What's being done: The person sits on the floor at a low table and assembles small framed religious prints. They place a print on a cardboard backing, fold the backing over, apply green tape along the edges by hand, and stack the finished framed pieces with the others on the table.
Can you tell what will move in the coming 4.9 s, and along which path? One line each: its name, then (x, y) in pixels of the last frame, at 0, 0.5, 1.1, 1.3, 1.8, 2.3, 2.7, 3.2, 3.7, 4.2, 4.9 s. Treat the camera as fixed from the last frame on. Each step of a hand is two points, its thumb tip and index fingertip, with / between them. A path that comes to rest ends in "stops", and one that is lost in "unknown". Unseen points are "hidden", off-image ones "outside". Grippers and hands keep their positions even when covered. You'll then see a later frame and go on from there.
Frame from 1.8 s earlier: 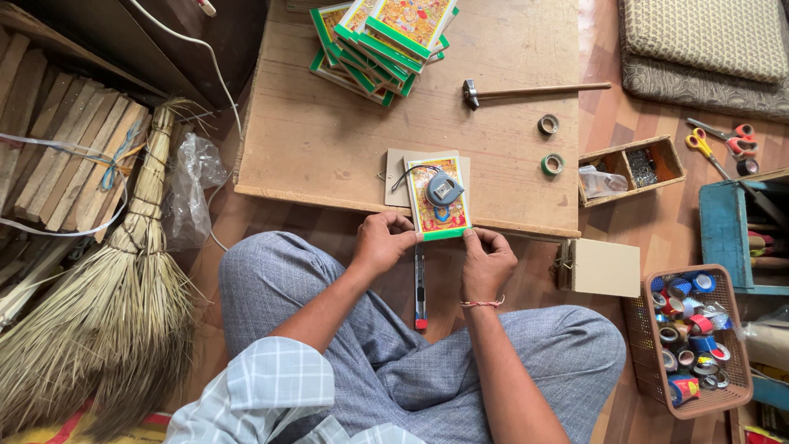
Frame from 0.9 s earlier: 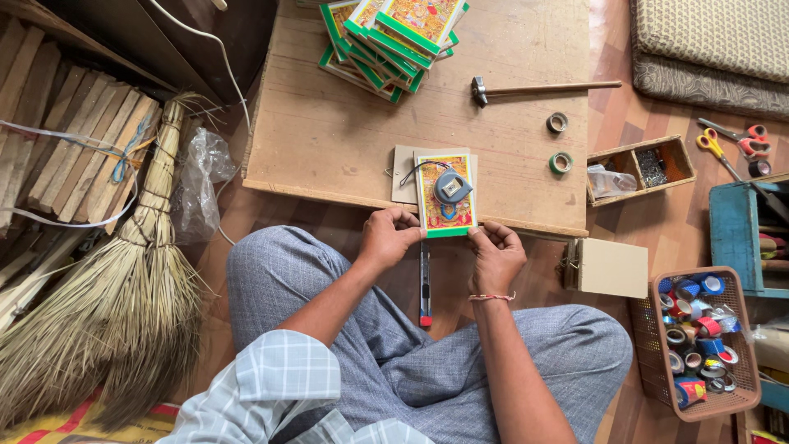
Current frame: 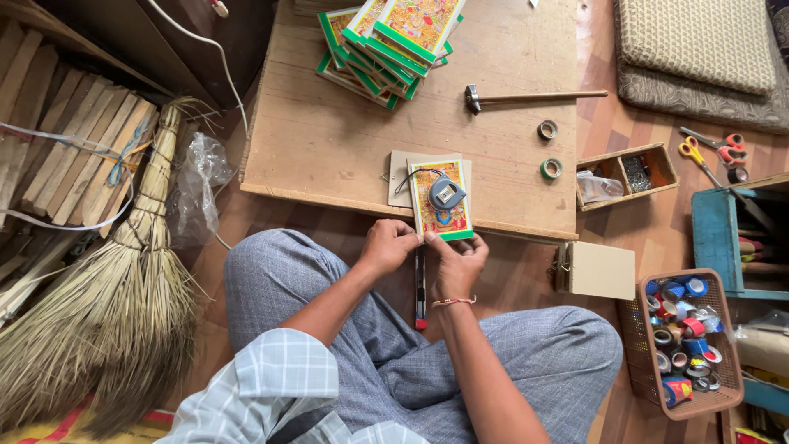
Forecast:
grey-blue tape measure: (446, 194) (446, 194) (446, 194) (446, 194) (446, 194) (446, 194) (446, 194) (446, 194) (443, 182) (507, 185) (504, 183)
utility knife with red end: (420, 291) (420, 291) (420, 291) (420, 287) (441, 267) (429, 260) (416, 280) (425, 301) stops
left hand: (421, 236)/(414, 240) (422, 236)/(415, 240) (426, 226)/(420, 233) (424, 227)/(410, 218) (416, 228)/(427, 204) (417, 228)/(427, 203) (412, 231)/(428, 207) (412, 228)/(427, 207) (433, 220)/(429, 230) (435, 223)/(430, 231) (428, 225)/(425, 241)
right hand: (432, 235)/(465, 231) (476, 227)/(474, 230) (440, 254)/(446, 255) (428, 276)/(436, 271) (446, 268)/(454, 233) (433, 269)/(429, 233) (419, 285)/(418, 271) (423, 231)/(453, 212) (445, 200)/(475, 173) (494, 178)/(521, 168) (458, 221)/(456, 218)

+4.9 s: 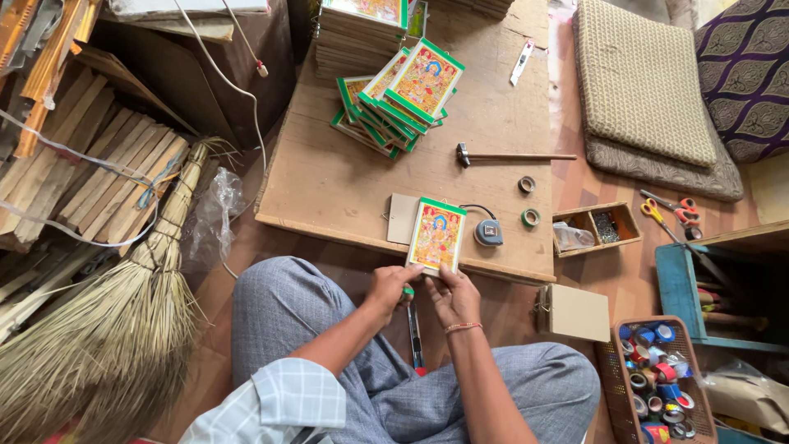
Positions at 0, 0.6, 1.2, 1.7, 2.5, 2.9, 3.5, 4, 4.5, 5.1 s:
grey-blue tape measure: (488, 232) (492, 232) (448, 236) stops
small green tape roll: (407, 294) (408, 285) (409, 285) (416, 277) (428, 290) (417, 281) hidden hidden hidden hidden
left hand: (419, 266)/(416, 281) (423, 260)/(418, 273) (422, 261)/(419, 272) (416, 282)/(416, 256) (432, 300)/(427, 258) (428, 284)/(413, 281) (415, 273)/(401, 268) stops
right hand: (447, 265)/(444, 262) (480, 235)/(497, 222) (458, 254)/(473, 241) (460, 284)/(459, 275) (439, 288)/(436, 284) (455, 278)/(455, 276) (461, 272)/(460, 274) stops

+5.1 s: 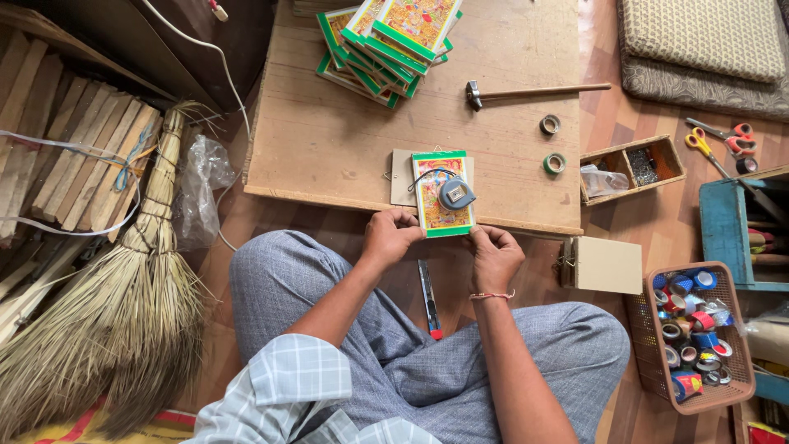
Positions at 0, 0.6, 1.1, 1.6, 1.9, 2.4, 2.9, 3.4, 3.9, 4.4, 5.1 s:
utility knife with red end: (430, 301) (430, 301) (430, 301) (430, 301) (430, 301) (440, 291) (439, 256) (438, 251) (422, 290) stops
left hand: (422, 232)/(416, 228) (421, 234)/(416, 236) (430, 232)/(427, 235) (430, 230)/(431, 231) (430, 227)/(431, 230) (429, 224)/(427, 221) (428, 222)/(429, 214) (427, 222)/(429, 214) (420, 221)/(426, 211) (419, 219)/(423, 213) (430, 212)/(428, 226)
right hand: (477, 226)/(479, 229) (476, 229)/(470, 226) (470, 222)/(472, 225) (475, 218)/(476, 225) (495, 225)/(482, 229) (452, 269)/(455, 262) (434, 256)/(438, 225) (434, 252)/(433, 224) (433, 265)/(439, 248) (448, 228)/(461, 217) (437, 228)/(469, 212)

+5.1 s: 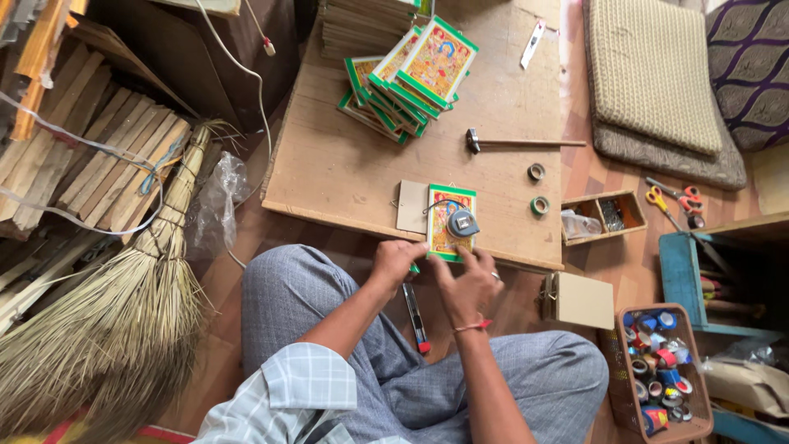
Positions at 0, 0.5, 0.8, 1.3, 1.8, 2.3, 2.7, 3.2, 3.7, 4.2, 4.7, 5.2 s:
religious print on board with green tape edges: (451, 223) (451, 220) (458, 205) (436, 66) stops
grey-blue tape measure: (462, 223) (503, 226) stops
small green tape roll: (414, 269) (417, 265) (422, 256) (417, 254) (397, 261) (386, 266) (393, 272) (406, 273) (402, 277) (386, 275) (375, 265) hidden
plain cardboard backing: (586, 301) (586, 301) (586, 301) (586, 301) (586, 301) (586, 301) (586, 301) (601, 278) (437, 221) (437, 229) stops
colourful religious paper print: hidden hidden hidden hidden (589, 403) (574, 391) (589, 401) (589, 401) (584, 399) (580, 397) (578, 396) (495, 234)
left hand: (427, 244)/(423, 257) (431, 246)/(429, 251) (434, 235)/(436, 237) (428, 228)/(431, 239) (406, 243)/(407, 246) (399, 247)/(396, 252) (405, 254)/(401, 258) (419, 256)/(416, 256) (413, 256)/(412, 262) (399, 259)/(396, 260) (385, 244)/(381, 249) (407, 219)/(404, 203)
right hand: (434, 258)/(463, 245) (489, 223)/(511, 221) (481, 229)/(476, 223) (416, 152)/(416, 143) (629, 383)/(635, 382) (550, 400)/(578, 404) (570, 343)/(601, 306) (575, 297)/(624, 252) (406, 221)/(459, 207) (585, 382)/(604, 398) (584, 399)/(588, 406) (512, 250)/(510, 245)

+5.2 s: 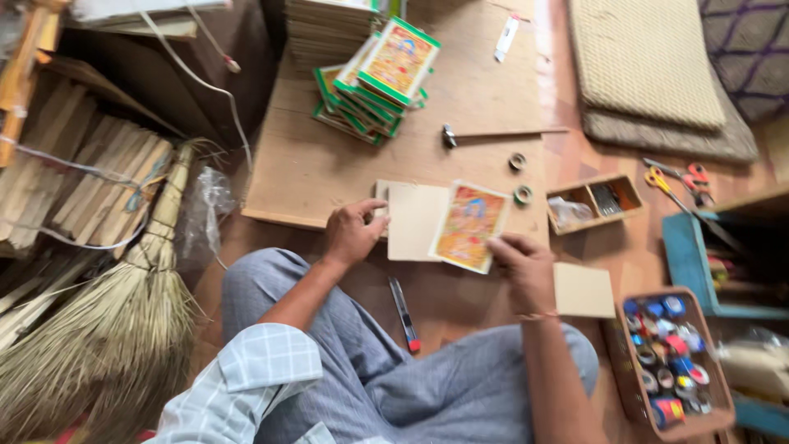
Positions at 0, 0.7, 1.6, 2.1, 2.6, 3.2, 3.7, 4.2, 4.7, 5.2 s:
grey-blue tape measure: (485, 222) (485, 222) (485, 222) (485, 222) (485, 222) (486, 222) (427, 217) stops
colourful religious paper print: (471, 227) (412, 225) (412, 226) (413, 226) (412, 226) (413, 225) (412, 225) (415, 226) stops
left hand: (387, 219)/(383, 204) (393, 238)/(395, 220) (393, 239)/(395, 220) (394, 238)/(396, 219) (394, 238)/(395, 219) (397, 244)/(396, 219) (398, 241)/(397, 218) (393, 243)/(384, 243) (400, 258)/(406, 242) (414, 281)/(417, 232)
right hand: (494, 243)/(494, 238) (434, 231)/(439, 230) (434, 232)/(440, 230) (435, 232)/(440, 230) (434, 232)/(440, 231) (476, 221)/(495, 212) (420, 234)/(437, 208) (456, 258)/(460, 248) (454, 262)/(460, 251) (426, 272)/(424, 265)

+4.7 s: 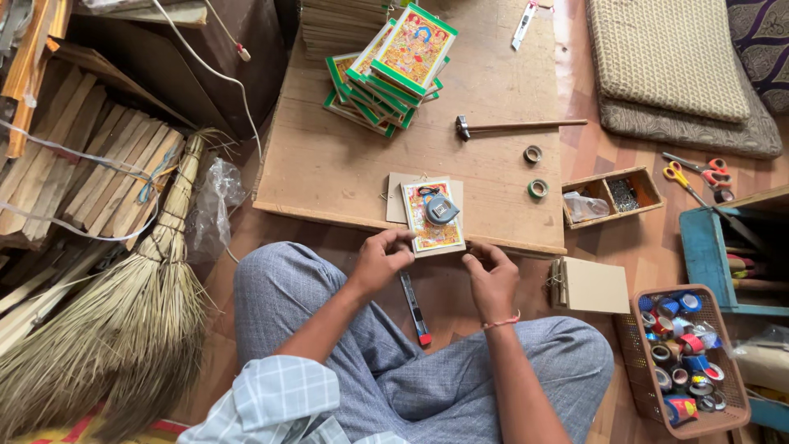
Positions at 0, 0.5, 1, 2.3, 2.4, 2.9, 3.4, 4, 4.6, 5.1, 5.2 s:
utility knife with red end: (414, 308) (414, 308) (414, 308) (414, 308) (414, 308) (414, 308) (414, 308) (414, 308) (414, 308) (431, 313) (441, 295)
left hand: (412, 251)/(418, 235) (426, 275)/(430, 226) (433, 279)/(421, 273) (418, 260)/(410, 260) (418, 259)/(411, 260) (417, 259)/(411, 258) (416, 259)/(411, 261) (420, 258)/(415, 265) (423, 251)/(421, 257) (426, 248)/(422, 245) (424, 248)/(418, 243)
right hand: (466, 256)/(472, 245) (438, 266)/(436, 259) (440, 268)/(439, 268) (467, 250)/(468, 251) (466, 250)/(468, 252) (466, 249)/(468, 251) (466, 250)/(478, 249) (457, 251)/(460, 252) (471, 247)/(461, 253) (438, 294)/(440, 288) (455, 280)/(460, 274)

